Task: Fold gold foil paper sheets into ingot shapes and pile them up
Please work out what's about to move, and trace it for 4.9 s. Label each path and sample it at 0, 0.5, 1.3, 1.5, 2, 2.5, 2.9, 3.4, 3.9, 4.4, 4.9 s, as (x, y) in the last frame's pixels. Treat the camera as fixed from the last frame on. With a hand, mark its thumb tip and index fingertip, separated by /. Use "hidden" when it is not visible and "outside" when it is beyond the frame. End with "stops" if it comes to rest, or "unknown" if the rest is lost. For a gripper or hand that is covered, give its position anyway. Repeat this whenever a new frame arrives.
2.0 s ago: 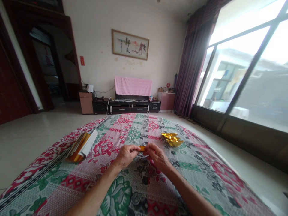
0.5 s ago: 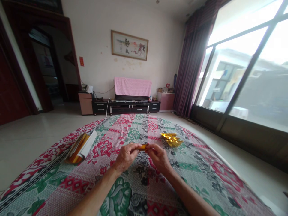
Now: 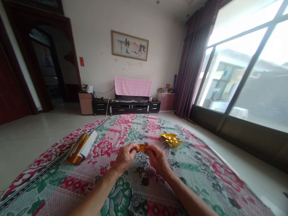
left hand: (137, 149)/(139, 150) (137, 149)/(141, 146) (137, 146)/(139, 144) (137, 146)/(139, 144) (136, 147)/(139, 145) (135, 148)/(138, 145) (135, 148)/(138, 145) (136, 148)/(139, 147) (137, 149)/(139, 151) stops
right hand: (148, 150)/(145, 149) (148, 149)/(146, 149) (149, 149)/(145, 146) (150, 147)/(148, 139) (149, 147)/(146, 147) (148, 148)/(144, 148) stops

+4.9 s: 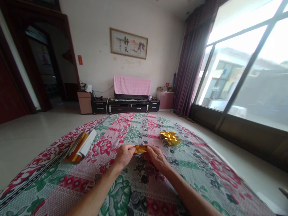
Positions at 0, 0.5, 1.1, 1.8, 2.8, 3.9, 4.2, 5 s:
left hand: (136, 147)/(139, 148) (136, 148)/(139, 150) (135, 148)/(138, 152) (136, 148)/(136, 155) (133, 142)/(135, 147) (136, 149)/(138, 148) stops
right hand: (147, 146)/(142, 146) (147, 146)/(142, 147) (147, 145)/(143, 149) (148, 146)/(147, 153) (150, 143)/(147, 148) (147, 148)/(144, 148) stops

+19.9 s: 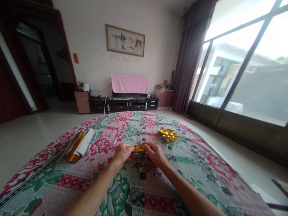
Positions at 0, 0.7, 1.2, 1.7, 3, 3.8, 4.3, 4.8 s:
folded gold foil ingot: (139, 148) (140, 151) (139, 150) (139, 150) (173, 141) stops
left hand: (135, 147)/(136, 148) (135, 145)/(136, 150) (132, 142)/(133, 146) (133, 152)/(135, 143) (166, 143)/(168, 137) (165, 142)/(167, 137) stops
right hand: (145, 145)/(141, 145) (147, 144)/(145, 151) (152, 144)/(148, 147) (151, 153)/(146, 143) (180, 145)/(180, 138) (182, 143)/(179, 138) stops

